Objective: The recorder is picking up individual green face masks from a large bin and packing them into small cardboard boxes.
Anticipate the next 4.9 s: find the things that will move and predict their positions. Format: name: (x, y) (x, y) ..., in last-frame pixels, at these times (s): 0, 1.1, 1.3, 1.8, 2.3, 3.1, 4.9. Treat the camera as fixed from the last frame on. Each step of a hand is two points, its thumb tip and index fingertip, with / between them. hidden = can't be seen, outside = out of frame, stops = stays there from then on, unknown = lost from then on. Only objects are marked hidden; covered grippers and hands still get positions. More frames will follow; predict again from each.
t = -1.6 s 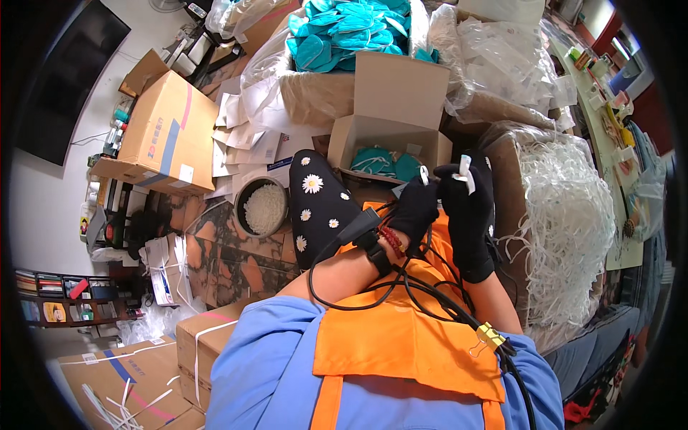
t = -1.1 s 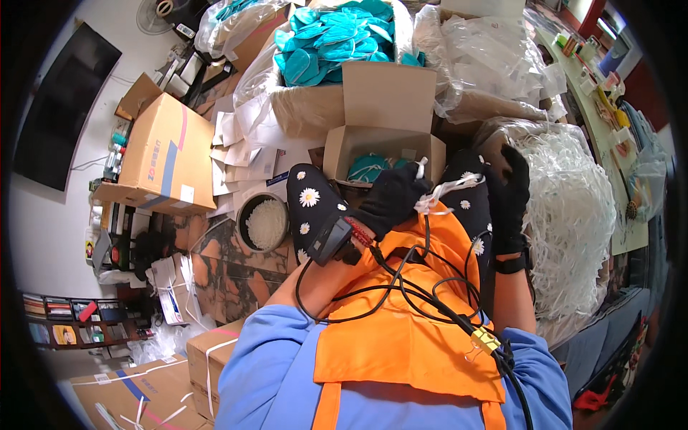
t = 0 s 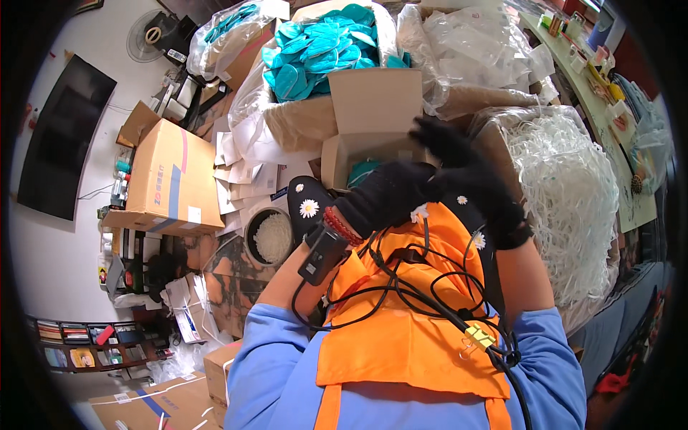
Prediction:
bunch of white elastic straps: (419, 213) (435, 198) (439, 199) (438, 200) (440, 194) (440, 194) (445, 209)
left hand: (431, 195)/(432, 184) (425, 205)/(435, 194) (431, 205)/(429, 208) (425, 208)/(420, 210) (431, 202)/(430, 195) (423, 197)/(427, 188) (431, 232)/(438, 231)
right hand: (432, 177)/(422, 130) (442, 201)/(436, 201) (439, 207)/(434, 199) (442, 209)/(435, 200) (437, 212)/(434, 205) (442, 210)/(441, 208) (443, 219)/(440, 215)

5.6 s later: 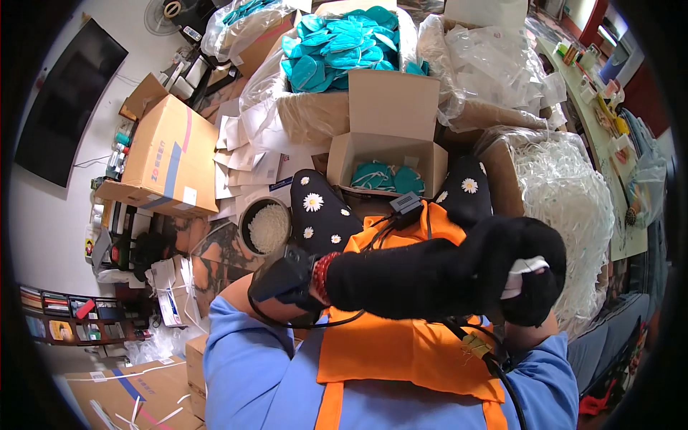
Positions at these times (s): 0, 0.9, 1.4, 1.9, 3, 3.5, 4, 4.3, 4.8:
bunch of white elastic straps: (521, 274) (464, 235) (463, 230) (468, 220) (467, 217) (433, 235) (437, 233) (446, 236) (477, 300)
left hand: (470, 296)/(489, 275) (464, 230)/(468, 240) (454, 243)/(456, 247) (461, 225)/(464, 244) (454, 236)/(445, 247) (422, 242)/(429, 227) (421, 240)/(422, 234) (423, 249)/(424, 245) (396, 315)/(397, 307)
right hand: (526, 258)/(479, 228) (475, 230)/(454, 217) (476, 224)/(461, 218) (481, 214)/(466, 211) (485, 218)/(488, 201) (454, 260)/(448, 204) (425, 257)/(414, 236) (449, 242)/(439, 242) (455, 308)/(457, 308)

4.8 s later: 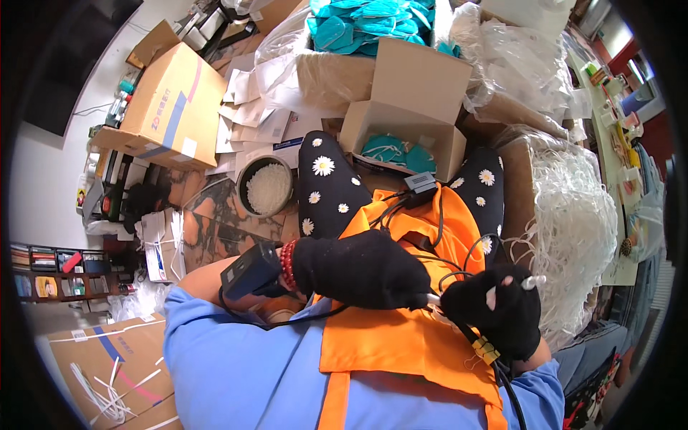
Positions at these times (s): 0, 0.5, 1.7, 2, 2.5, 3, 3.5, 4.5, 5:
bunch of white elastic straps: (492, 296) (467, 209) hidden hidden hidden hidden hidden hidden hidden
stack of teal face masks: (397, 154) (397, 154) (397, 154) (397, 154) (397, 154) (397, 154) (406, 158) (428, 151) (411, 158)
left hand: (406, 298)/(408, 289) (385, 193)/(385, 216) (296, 201)/(300, 196) (263, 186)/(261, 183) (254, 178)/(256, 175) (343, 109)/(347, 105) (404, 157)/(402, 154) (419, 138)/(416, 137) (420, 142)/(421, 138)
right hand: (471, 301)/(470, 300) (471, 210)/(465, 194) (597, 198)/(601, 183) (627, 211)/(634, 197) (626, 234)/(630, 214) (571, 157)/(567, 140) (430, 172)/(427, 168) (582, 170)/(578, 155) (435, 169)/(433, 158)

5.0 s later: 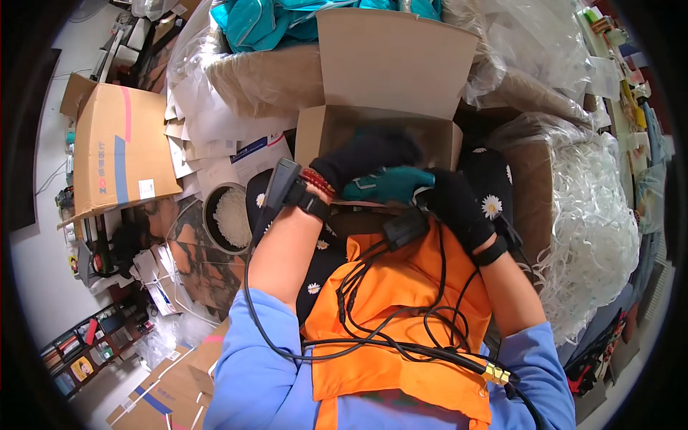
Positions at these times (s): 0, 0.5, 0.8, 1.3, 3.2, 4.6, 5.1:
stack of teal face masks: (390, 185) (388, 180) (391, 168) (447, 147) (460, 191) (453, 238) (444, 228)
bunch of white elastic straps: hidden hidden hidden (420, 190) (441, 236) (407, 297) (433, 287)
left hand: (401, 156)/(402, 146) (367, 152)/(362, 142) (368, 144)/(367, 133) (350, 149)/(357, 138) (374, 168)/(379, 148) (428, 230)/(432, 242) (434, 224)/(456, 221)
right hand: (425, 196)/(421, 179) (428, 198)/(419, 185) (432, 190)/(425, 176) (476, 174)/(468, 164) (534, 216)/(527, 214) (577, 193)/(570, 174) (506, 227)/(487, 219)

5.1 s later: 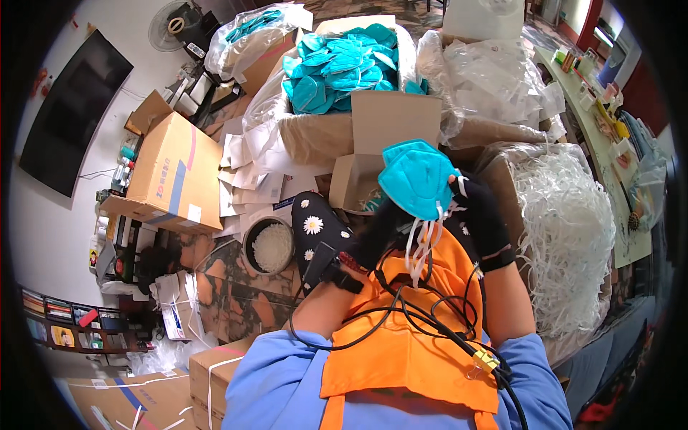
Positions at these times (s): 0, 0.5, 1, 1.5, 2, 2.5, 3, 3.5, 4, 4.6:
stack of teal face masks: (417, 180) (411, 178) (411, 194) (408, 200) (407, 183) (433, 214) (421, 175) (420, 198) (418, 193) (391, 96)
bunch of white elastic straps: (424, 241) (418, 233) (442, 225) (453, 209) (431, 212) (435, 218) (439, 224) (448, 222) (548, 143) (437, 189)
left hand: (415, 189)/(432, 193) (410, 187)/(409, 187) (417, 203)/(415, 196) (417, 209)/(413, 203) (405, 205)/(410, 188) (430, 219)/(428, 219) (422, 185)/(419, 188) (424, 211)/(424, 206) (420, 205)/(415, 196) (383, 90)/(392, 93)
right hand: (458, 181)/(448, 184) (430, 214)/(421, 213) (452, 199)/(453, 197) (451, 198)/(455, 196) (428, 219)/(428, 214) (517, 179)/(519, 166) (453, 203)/(448, 202) (467, 188)/(465, 184) (550, 140)/(547, 129) (459, 166)/(456, 169)

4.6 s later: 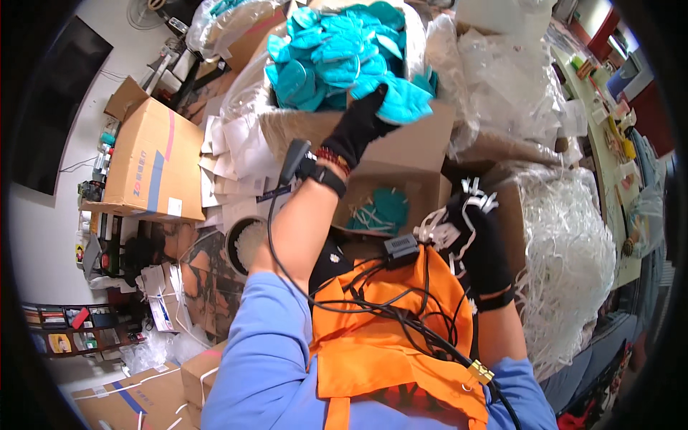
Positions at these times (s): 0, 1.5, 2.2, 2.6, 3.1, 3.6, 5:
bunch of white elastic straps: (441, 228) (451, 234) (471, 245) (509, 239) (469, 257) (487, 239) hidden
left hand: (385, 92)/(396, 94) (423, 253)/(434, 248) (441, 273)/(441, 272) (406, 252)/(411, 240) (453, 250)/(459, 240) (426, 248)/(426, 248) (422, 268)/(436, 255)
right hand: (470, 203)/(466, 206) (493, 199)/(475, 197) (518, 213)/(498, 211) (543, 216)/(528, 208) (501, 221)/(484, 221) (531, 215)/(514, 213) (606, 268)/(629, 235)

